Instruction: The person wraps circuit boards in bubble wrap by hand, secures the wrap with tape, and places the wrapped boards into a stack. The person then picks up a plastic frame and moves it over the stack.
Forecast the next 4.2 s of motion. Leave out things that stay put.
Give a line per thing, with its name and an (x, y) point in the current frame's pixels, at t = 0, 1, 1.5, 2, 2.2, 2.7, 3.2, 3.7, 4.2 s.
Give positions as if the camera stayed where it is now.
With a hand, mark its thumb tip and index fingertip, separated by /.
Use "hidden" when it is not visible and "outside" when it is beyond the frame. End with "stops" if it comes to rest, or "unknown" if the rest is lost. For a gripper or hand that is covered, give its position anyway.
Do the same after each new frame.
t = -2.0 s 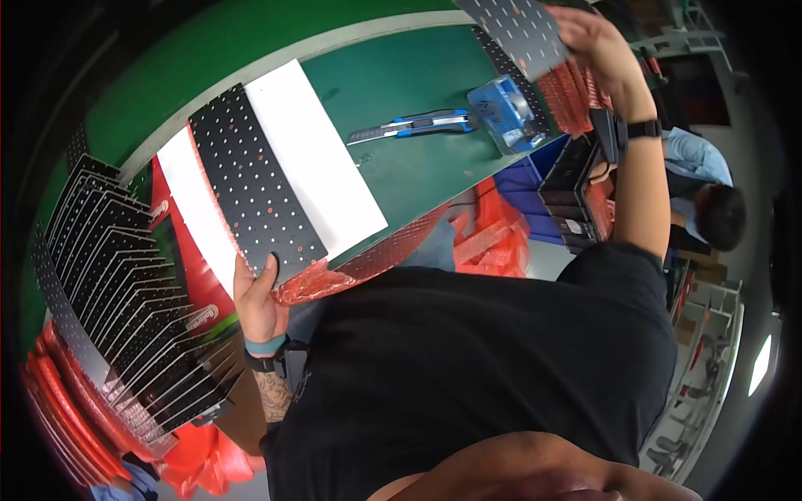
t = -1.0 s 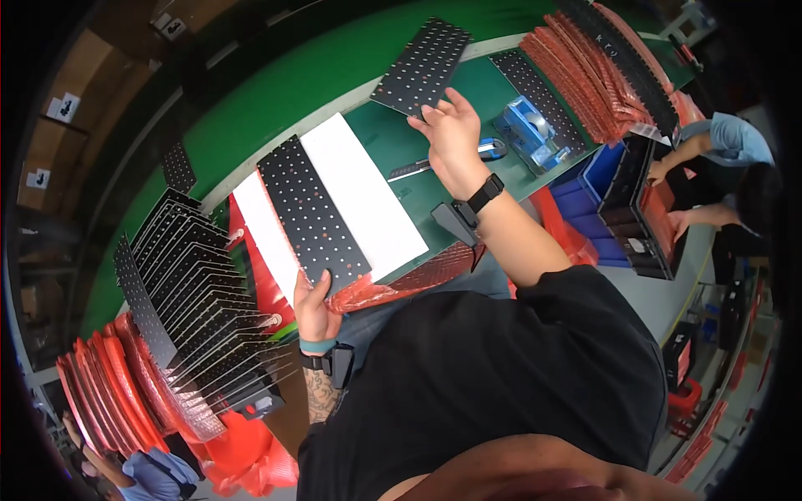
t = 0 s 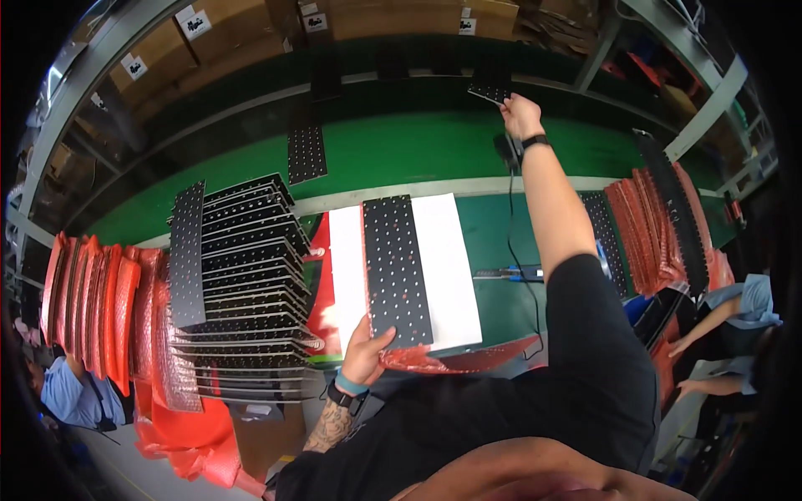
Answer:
red bubble-wrapped bundle of circuit boards: (396, 273) (397, 263) (433, 262) (427, 254) (438, 295) (406, 274) (413, 281) (392, 283) (394, 294)
black circuit board: (307, 153) (307, 153) (307, 153) (307, 153) (307, 153) (307, 153) (415, 136) (407, 299) (401, 314)
left hand: (393, 330)/(391, 303) (401, 325)/(392, 296) (415, 347)/(408, 318) (426, 280)/(449, 260) (420, 290)/(449, 282) (409, 301)/(423, 293) (404, 313)/(408, 301) (388, 303)/(409, 292) (401, 310)/(415, 295)
right hand: (507, 96)/(507, 91) (464, 80)/(468, 77) (493, 191)/(454, 122) (498, 302)/(456, 309) (465, 319)/(453, 315) (423, 341)/(426, 306) (414, 132)/(428, 132) (440, 287)/(447, 257) (438, 307)/(447, 276)

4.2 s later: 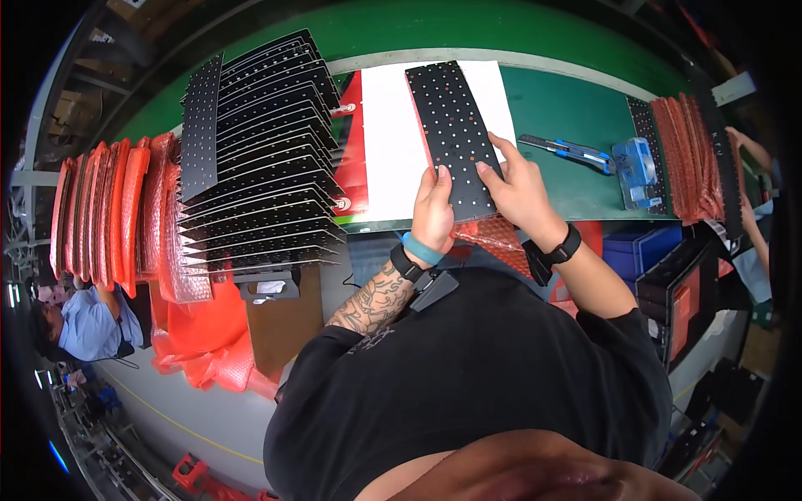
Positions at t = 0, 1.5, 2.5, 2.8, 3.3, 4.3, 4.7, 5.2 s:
red bubble-wrapped bundle of circuit boards: (432, 150) (477, 112) (448, 117) (439, 121) (470, 130) (443, 149) (449, 148) (436, 153)
black circuit board: (650, 150) (650, 150) (650, 150) (650, 150) (650, 150) (637, 139) (671, 162) (486, 143)
left hand: (440, 166)/(455, 155) (466, 105)/(495, 103) (438, 140)/(415, 120) (412, 52)/(367, 39) (427, 127)/(435, 115) (420, 188)/(431, 183) (427, 187)/(436, 185) (429, 184)/(450, 180)
right hand: (482, 166)/(491, 136) (526, 148)/(508, 126) (489, 164)/(499, 154) (484, 176)/(491, 160) (490, 171)/(486, 148) (646, 189)/(661, 196) (689, 202)/(699, 186) (511, 169)/(511, 134)

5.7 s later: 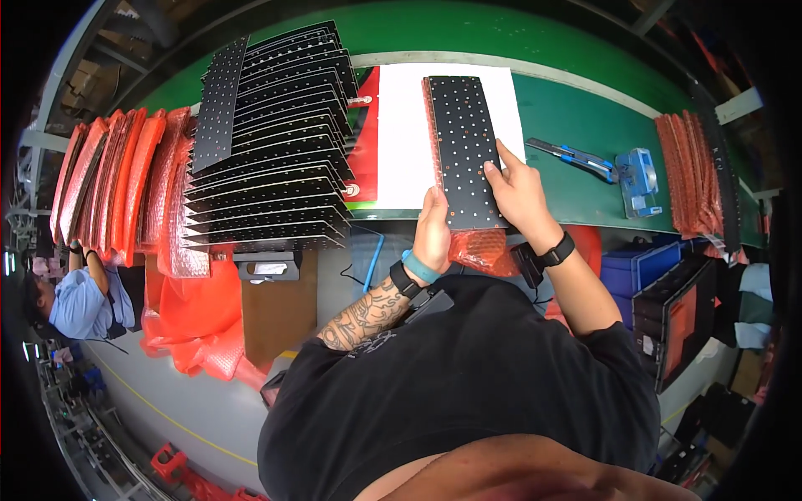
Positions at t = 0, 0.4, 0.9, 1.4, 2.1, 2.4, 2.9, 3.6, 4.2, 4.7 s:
red bubble-wrapped bundle of circuit boards: (439, 153) (450, 160) (538, 37) (510, 89) (484, 157) (487, 160) (478, 150) (466, 181) (482, 146) (470, 145)
left hand: (446, 191)/(458, 179) (475, 216)/(462, 188) (494, 93)/(500, 83) (514, 124)/(538, 115) (467, 174)/(487, 171) (468, 172)/(490, 165) (480, 161)/(500, 156) (469, 233)/(477, 214) (488, 221)/(489, 202) (480, 140)/(450, 120)
right hand: (487, 165)/(497, 143) (455, 87)/(453, 61) (650, 81)/(645, 54) (576, 121)/(580, 119) (489, 225)/(492, 193) (550, 272)/(554, 246) (582, 303)/(592, 282) (491, 225)/(492, 201) (502, 200)/(509, 170) (489, 213)/(499, 169)

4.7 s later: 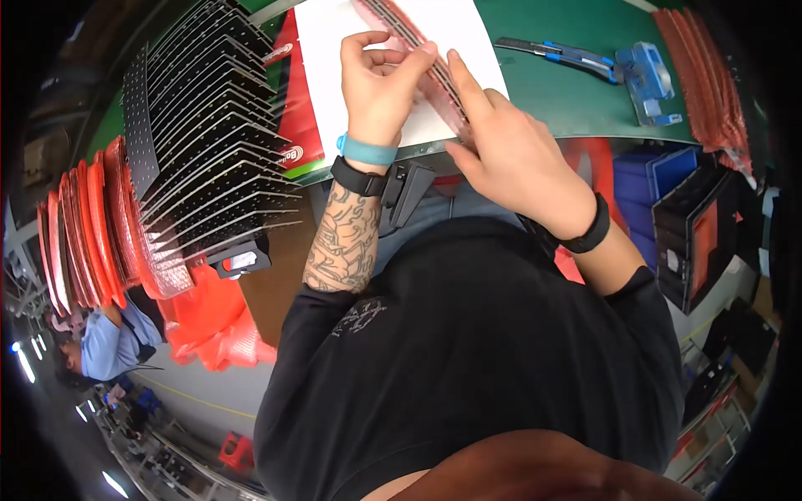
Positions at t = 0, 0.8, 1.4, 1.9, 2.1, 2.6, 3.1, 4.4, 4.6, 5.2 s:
red bubble-wrapped bundle of circuit boards: (420, 60) (419, 45) (410, 59) outside outside (423, 59) (386, 68) outside (464, 45) (444, 71)
black circuit board: (139, 119) (139, 119) (139, 119) (142, 125) (146, 107) (514, 20) (424, 55) hidden hidden hidden
left hand: (430, 52)/(389, 37) (397, 71)/(386, 60) (443, 105)/(447, 88) (445, 95)/(460, 81) (461, 97)/(473, 80) (405, 94)/(432, 87) (390, 106)/(418, 88) (483, 0)/outside (468, 45)/(505, 34) (440, 121)/(461, 113)
right hand: (463, 140)/(465, 83) (484, 121)/(485, 108) (331, 45)/(361, 50) (149, 112)/(163, 104) (149, 83)/(164, 79) (545, 6)/(559, 26) (453, 55)/(475, 69) unknown

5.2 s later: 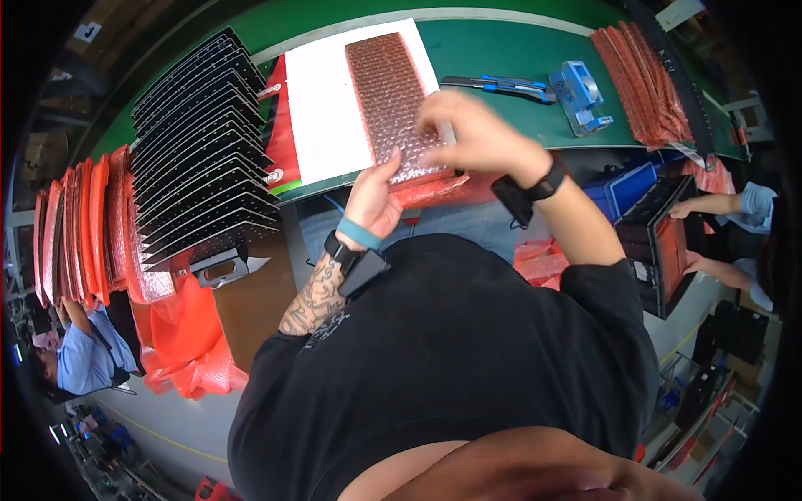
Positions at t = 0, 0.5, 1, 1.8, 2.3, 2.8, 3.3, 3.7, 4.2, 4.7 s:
red bubble-wrapped bundle of circuit boards: (395, 106) (379, 53) (376, 74) (376, 74) (376, 74) (369, 57) stops
blue and black utility knife: (501, 86) (495, 86) (460, 200) (435, 133) (500, 86) (493, 85) stops
left hand: (391, 147)/(409, 141) (386, 95)/(380, 89) (392, 155)/(372, 115) (377, 155)/(364, 120) (378, 190)/(370, 144) (385, 126)/(340, 90) (371, 126)/(342, 99) (363, 126)/(335, 94) (594, 124)/(609, 79) (595, 129)/(609, 89)
right hand: (432, 144)/(431, 107) (500, 86)/(507, 72) (443, 210)/(439, 202) (420, 142)/(406, 138) (504, 96)/(502, 87) (492, 105)/(488, 97) (395, 120)/(398, 85) (472, 119)/(474, 101) (591, 102)/(589, 113) (611, 123)/(614, 139)

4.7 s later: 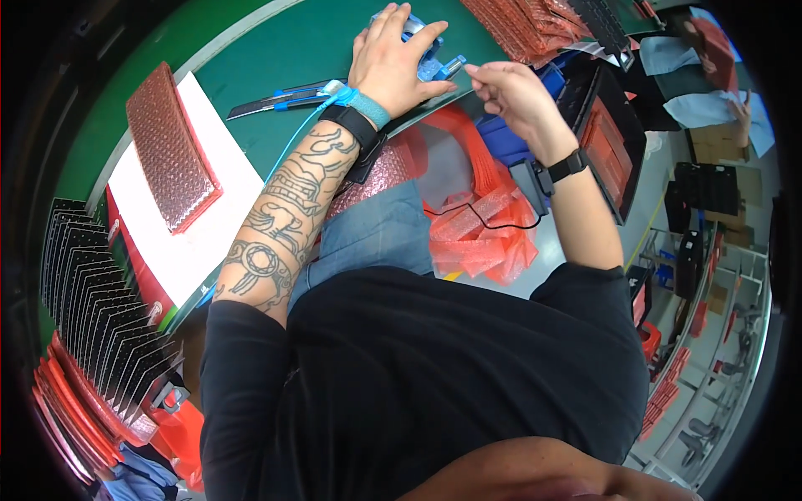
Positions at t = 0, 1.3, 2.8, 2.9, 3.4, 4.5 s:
red bubble-wrapped bundle of circuit boards: (170, 148) (170, 148) (214, 183) (212, 183) (210, 178) (205, 152)
piece of clear tape: (465, 65) (451, 86) (244, 253) (243, 254) (232, 254) (233, 227)
left hand: (448, 82)/(446, 24) (442, 86)/(452, 25) (239, 265)/(231, 263) (237, 264)/(229, 263) (225, 250)/(220, 252) (237, 242)/(218, 245)
right hand: (466, 65)/(478, 83) (459, 78)/(451, 89) (261, 241)/(236, 227) (258, 239)/(233, 224) (246, 260)/(251, 251) (240, 211)/(227, 176)

